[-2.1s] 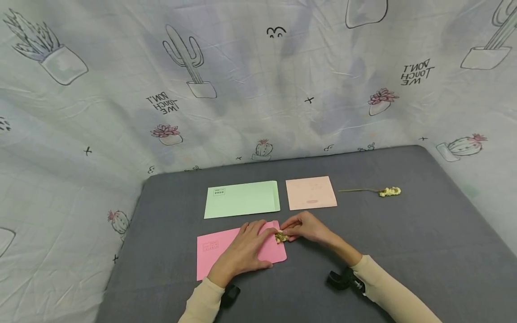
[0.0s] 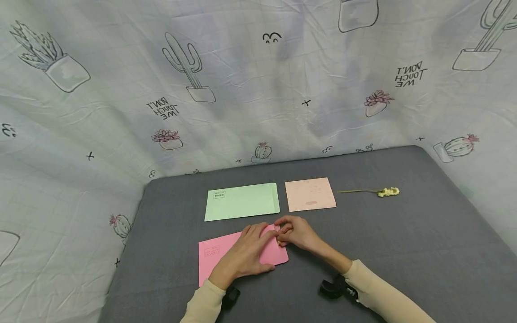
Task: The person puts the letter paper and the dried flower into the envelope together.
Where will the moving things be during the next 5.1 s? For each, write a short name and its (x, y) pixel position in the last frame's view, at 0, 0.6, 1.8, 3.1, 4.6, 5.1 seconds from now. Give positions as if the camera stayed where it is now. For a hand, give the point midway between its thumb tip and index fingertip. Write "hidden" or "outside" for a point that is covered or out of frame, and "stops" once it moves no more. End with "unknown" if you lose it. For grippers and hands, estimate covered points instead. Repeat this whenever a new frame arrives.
left hand: (275, 252) (275, 251) (276, 249) (278, 249) (269, 224) (266, 203)
right hand: (274, 234) (279, 241) (278, 239) (275, 239) (283, 203) (277, 194)

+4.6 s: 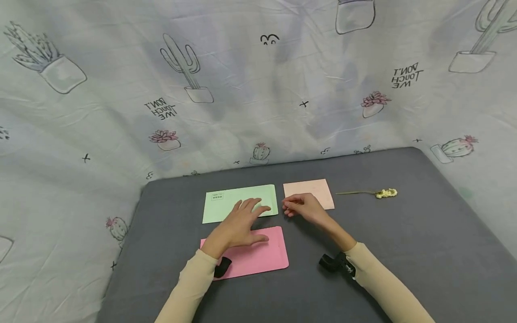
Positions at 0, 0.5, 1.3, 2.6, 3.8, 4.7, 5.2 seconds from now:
peach letter paper: (309, 195) (309, 195) (309, 195) (309, 197) (304, 197) (300, 200) (296, 200)
left hand: (267, 226) (265, 205) (266, 202) (266, 205) (265, 204) (268, 210) (269, 210)
right hand: (282, 205) (275, 196) (269, 199) (308, 187) (321, 181) (315, 181) (312, 181)

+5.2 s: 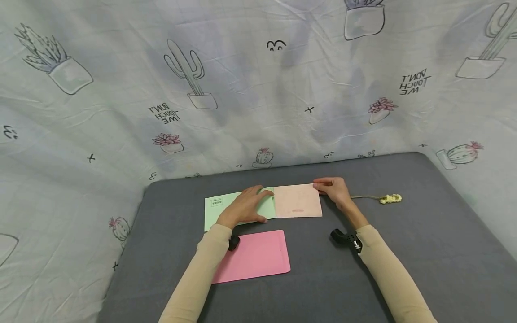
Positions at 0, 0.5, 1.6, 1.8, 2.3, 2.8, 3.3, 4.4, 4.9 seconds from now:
peach letter paper: (296, 201) (293, 200) (292, 199) (291, 199) (287, 198) (283, 199) (279, 200) stops
right hand: (313, 183) (310, 182) (310, 187) (310, 190) (306, 190) (300, 191) (296, 194) (282, 202) (275, 205)

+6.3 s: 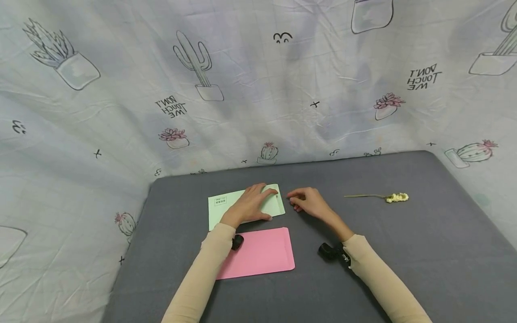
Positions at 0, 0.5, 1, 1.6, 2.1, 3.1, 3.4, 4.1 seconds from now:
yellow dried flower: (396, 197) (396, 197) (396, 197) (408, 196) (396, 196) (359, 191) (353, 191) (343, 167)
right hand: (288, 200) (327, 187) (372, 186) (400, 198) (391, 199) (355, 193) (348, 194) (330, 183)

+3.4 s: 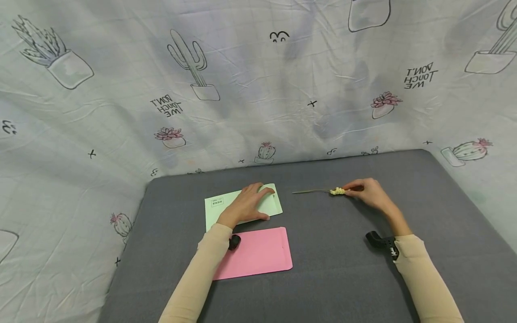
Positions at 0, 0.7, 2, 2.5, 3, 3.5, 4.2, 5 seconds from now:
light green envelope: (243, 207) (246, 201) (248, 204) (247, 200) (247, 197) (248, 202) (248, 203) (251, 199)
yellow dried flower: (338, 191) (329, 168) (317, 185) (303, 179) (299, 175) (304, 184) (301, 186) (304, 172)
right hand: (344, 191) (326, 181) (310, 183) (302, 181) (298, 181) (298, 184) (295, 186) (293, 181)

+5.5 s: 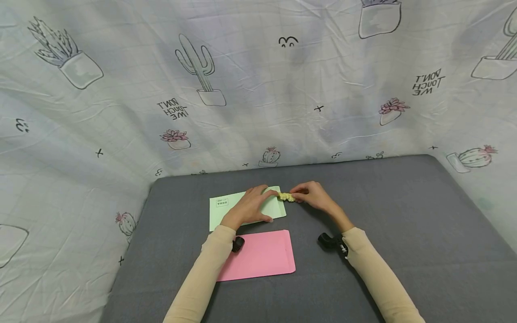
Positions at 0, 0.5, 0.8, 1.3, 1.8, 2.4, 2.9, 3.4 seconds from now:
right hand: (289, 195) (285, 196) (284, 196) (282, 196) (283, 197) (278, 197) (276, 196) unknown

